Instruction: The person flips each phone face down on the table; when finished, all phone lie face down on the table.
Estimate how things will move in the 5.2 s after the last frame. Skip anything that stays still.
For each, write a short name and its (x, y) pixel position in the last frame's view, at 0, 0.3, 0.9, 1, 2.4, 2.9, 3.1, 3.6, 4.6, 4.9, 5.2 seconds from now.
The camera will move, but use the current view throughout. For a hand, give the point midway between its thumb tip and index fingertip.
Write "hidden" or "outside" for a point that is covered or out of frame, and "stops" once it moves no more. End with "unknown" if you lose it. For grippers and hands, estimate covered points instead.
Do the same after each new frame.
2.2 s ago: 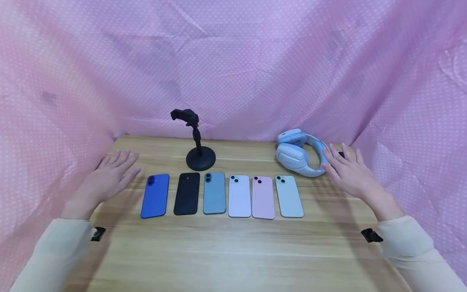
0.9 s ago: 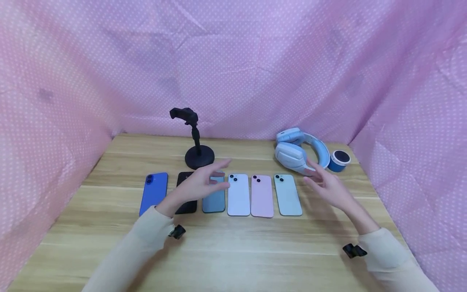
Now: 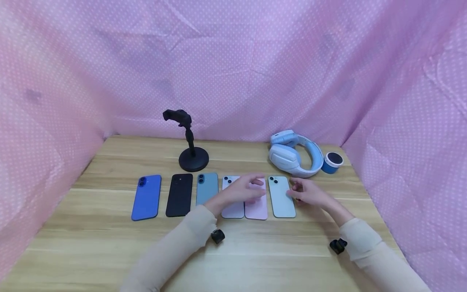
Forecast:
left hand: (265, 184) (270, 186) (273, 185) (274, 184) (277, 191) (277, 188) (278, 189) (275, 189) stops

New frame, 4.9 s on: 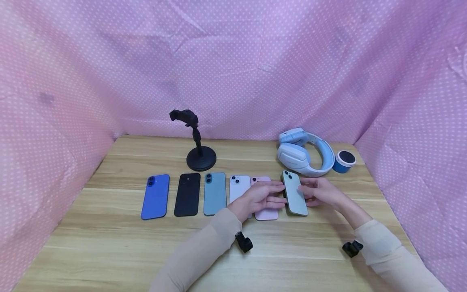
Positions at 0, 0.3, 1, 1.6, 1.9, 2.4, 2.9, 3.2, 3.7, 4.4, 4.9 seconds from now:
left hand: (282, 187) (284, 186) (290, 188) (289, 188) (289, 189) (290, 190) (293, 190) (294, 190) (296, 191) (299, 193) (299, 195)

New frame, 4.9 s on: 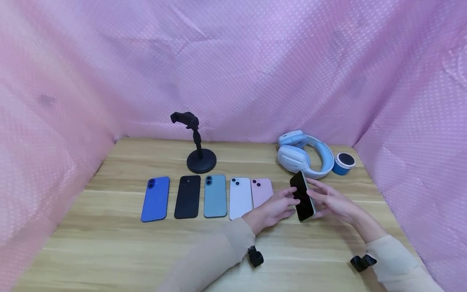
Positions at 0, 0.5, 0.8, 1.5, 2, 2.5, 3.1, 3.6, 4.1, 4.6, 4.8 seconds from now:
left hand: (299, 197) (299, 197) (299, 198) (301, 198) (303, 200) (302, 200) (301, 199) (284, 198) (263, 191) stops
right hand: (308, 187) (309, 187) (309, 187) (313, 189) (312, 194) (311, 194) (311, 195) (307, 190) (281, 184) (267, 189) (266, 191)

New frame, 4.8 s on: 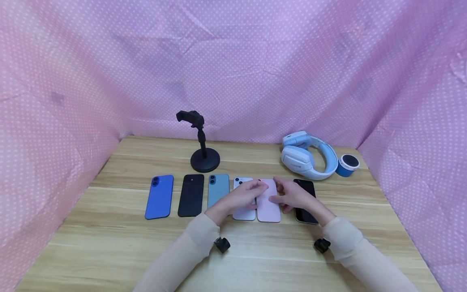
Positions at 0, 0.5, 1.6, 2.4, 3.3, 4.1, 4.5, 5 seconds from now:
pink phone: (269, 200) (273, 199) (272, 199) (273, 199) (273, 199) (275, 198) (277, 200) (278, 201)

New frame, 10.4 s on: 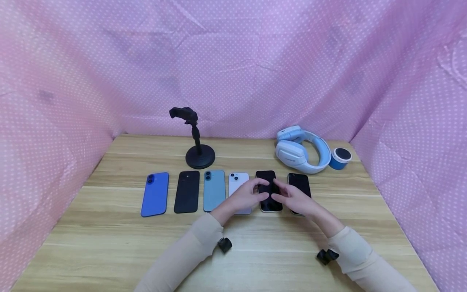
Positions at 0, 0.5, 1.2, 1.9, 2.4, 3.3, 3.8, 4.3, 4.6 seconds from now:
left hand: (268, 189) (265, 186) (241, 180) (238, 181) stops
right hand: (272, 187) (271, 183) (254, 179) (242, 186) stops

